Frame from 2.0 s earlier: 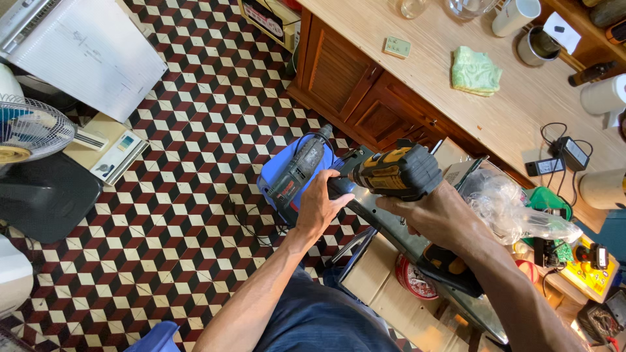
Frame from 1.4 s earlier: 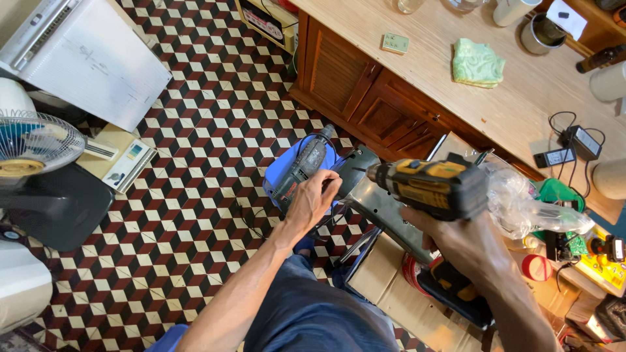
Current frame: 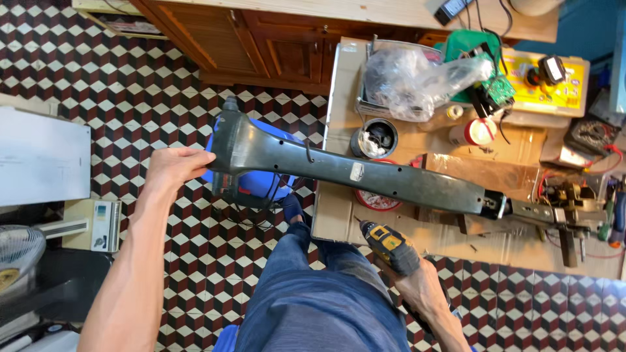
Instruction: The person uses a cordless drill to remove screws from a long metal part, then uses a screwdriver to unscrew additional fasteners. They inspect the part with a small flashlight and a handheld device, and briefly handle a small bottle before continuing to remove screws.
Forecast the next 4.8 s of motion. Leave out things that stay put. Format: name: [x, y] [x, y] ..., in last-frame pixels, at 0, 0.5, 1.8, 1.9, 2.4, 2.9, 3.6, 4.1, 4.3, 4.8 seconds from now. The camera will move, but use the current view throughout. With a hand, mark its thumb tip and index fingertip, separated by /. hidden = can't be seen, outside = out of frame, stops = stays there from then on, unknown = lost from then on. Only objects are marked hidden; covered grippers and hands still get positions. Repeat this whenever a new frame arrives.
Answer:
yellow and black cordless drill: [393, 250] [409, 247] [404, 261] [416, 271] [459, 314] [467, 310] [488, 314] [479, 306] [478, 303] [509, 283]
left hand: [209, 156]/[208, 154] [216, 153]/[215, 157] [278, 190]/[282, 181] [326, 212]/[329, 203] [372, 207]/[372, 202] [438, 222]/[438, 218] [466, 195]/[462, 185] [354, 194]/[350, 194] [354, 189]/[350, 191] [308, 204]/[309, 203]
right hand: [380, 262]/[389, 245] [401, 268]/[408, 256] [390, 281]/[394, 267] [399, 289]/[405, 275] [438, 331]/[444, 316] [452, 326]/[461, 300] [477, 328]/[488, 312] [467, 327]/[473, 296] [472, 326]/[468, 298] [453, 275]/[456, 258]

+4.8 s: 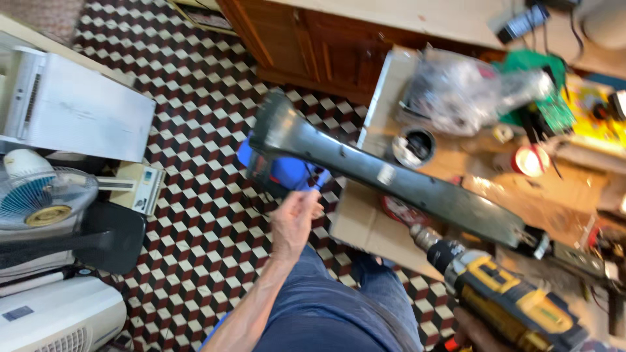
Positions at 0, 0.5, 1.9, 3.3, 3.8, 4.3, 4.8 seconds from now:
yellow and black cordless drill: [504, 303] [296, 119] [267, 95] [243, 44] [232, 34] [231, 41] [327, 146]
long dark gray metal housing: [401, 182] [335, 154] [323, 149] [331, 156] [330, 155] [334, 156] [324, 155]
left hand: [315, 195]/[317, 195] [261, 143]/[251, 94] [265, 133]/[251, 98] [262, 132]/[246, 96] [261, 116]/[248, 93] [255, 98]/[255, 99] [229, 81]/[229, 82]
right hand: [448, 286]/[454, 270] [267, 133]/[279, 122] [239, 114]/[255, 108] [218, 83]/[241, 90] [214, 73]/[241, 82] [204, 74]/[228, 83] [285, 153]/[310, 151]

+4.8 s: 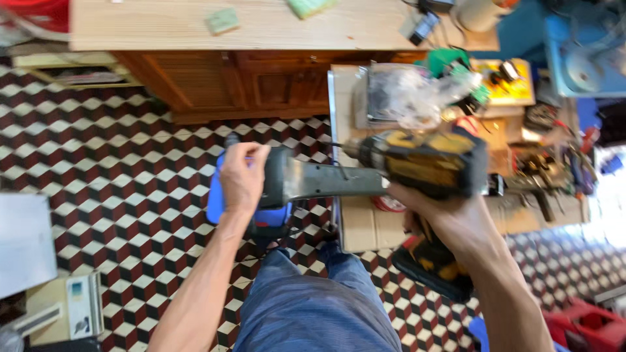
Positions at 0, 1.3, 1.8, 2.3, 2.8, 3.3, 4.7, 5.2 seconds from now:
yellow and black cordless drill: [430, 176] [514, 245] [394, 183] [359, 169] stops
long dark gray metal housing: [367, 182] [410, 176] [434, 183] [412, 183] [421, 187] stops
left hand: [267, 145]/[262, 146] [377, 217]/[374, 214] [310, 209]/[305, 167] [290, 189]/[259, 169] [297, 200]/[258, 164] stops
right hand: [397, 193]/[403, 184] [485, 255]/[482, 239] [369, 197]/[373, 191] [347, 188]/[349, 174] [343, 186]/[344, 174] [344, 186]/[345, 174] [343, 190]/[347, 184] [340, 187]/[345, 186]

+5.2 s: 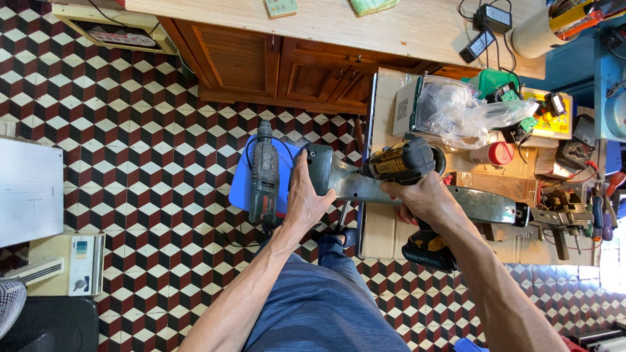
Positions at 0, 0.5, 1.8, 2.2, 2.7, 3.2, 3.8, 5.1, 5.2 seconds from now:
yellow and black cordless drill: [406, 170] [419, 178] [417, 203] [416, 203] [414, 203] [407, 205] [406, 208] [403, 200] [404, 198]
long dark gray metal housing: [460, 202] [469, 202] [458, 198] [458, 201] [456, 199] [450, 200] [447, 200] [435, 189] [436, 189]
left hand: [332, 192]/[300, 151] [332, 191]/[300, 150] [332, 190]/[301, 149] [332, 191]/[302, 150] [332, 191]/[301, 150] [332, 192]/[301, 151] [331, 191]/[301, 150] [331, 191]/[346, 157] [330, 188]/[346, 157]
right hand: [383, 188]/[387, 186] [396, 194]/[399, 187] [394, 219]/[398, 203] [391, 218]/[394, 204] [388, 218]/[391, 206] [384, 219]/[387, 206] [383, 222]/[388, 209] [377, 213]/[383, 189] [381, 209]/[384, 187]

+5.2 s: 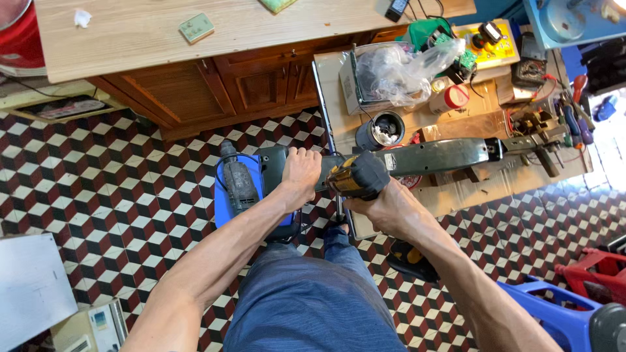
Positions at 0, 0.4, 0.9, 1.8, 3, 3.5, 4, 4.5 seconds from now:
yellow and black cordless drill: [360, 180] [364, 171] [356, 173] [465, 225] [482, 155] [470, 150] [470, 149] [466, 142]
long dark gray metal housing: [406, 159] [405, 159] [401, 163] [394, 166] [401, 168] [378, 171] [366, 177] [361, 176]
left hand: [306, 190]/[312, 156] [309, 191]/[313, 156] [304, 196]/[311, 160] [322, 201]/[331, 151] [392, 185]/[397, 149] [392, 186]/[397, 150] [391, 185]/[396, 153] [390, 187]/[394, 154]
right hand: [342, 197]/[340, 175] [349, 195]/[348, 186] [344, 198]/[357, 164] [436, 230]/[434, 230] [473, 171]/[469, 168] [462, 166]/[459, 159] [462, 166]/[457, 161] [459, 160]/[456, 159]

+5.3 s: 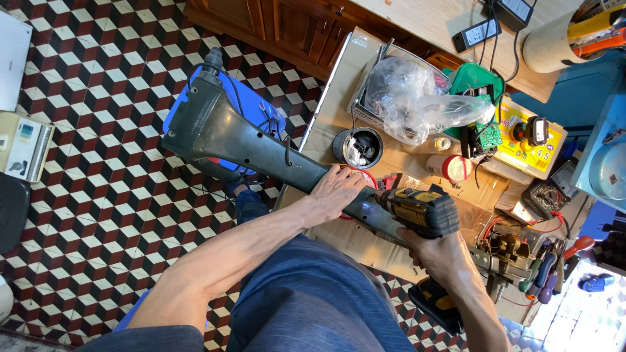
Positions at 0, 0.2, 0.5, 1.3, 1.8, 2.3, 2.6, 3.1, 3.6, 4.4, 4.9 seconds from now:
yellow and black cordless drill: [422, 215] [422, 210] [420, 211] [494, 326] outside [526, 324] [524, 296] [543, 297] [543, 297] hidden hidden
long dark gray metal housing: [311, 176] [309, 175] [315, 181] [339, 181] [352, 187] [317, 187] [312, 202] [330, 184] [325, 180] [352, 193] [352, 193]
purple-handled screwdriver: [549, 285] [549, 285] [549, 285] [549, 285] [549, 285] [549, 285] [549, 285] [554, 271] [606, 327] [580, 276] [557, 230]
small black flashlight: [533, 130] [533, 130] [533, 130] [533, 130] [533, 130] [533, 130] [533, 130] [533, 130] [533, 130] [502, 114] [485, 201]
left hand: [339, 206]/[361, 183] [340, 206]/[364, 181] [336, 212]/[362, 178] [328, 198]/[358, 166] [329, 201]/[363, 166] [324, 175]/[340, 129] [317, 195]/[325, 144] [349, 221]/[371, 178] [360, 222]/[376, 175] [368, 232]/[348, 205] [347, 208]/[338, 185]
right hand: [398, 230]/[403, 223] [401, 229]/[404, 215] [400, 229]/[406, 215] [456, 310]/[460, 302] outside [518, 316]/[512, 306] [513, 290]/[503, 284] [514, 263]/[519, 263] [559, 312]/[560, 309] [482, 120]/[504, 112] [458, 211]/[478, 191]

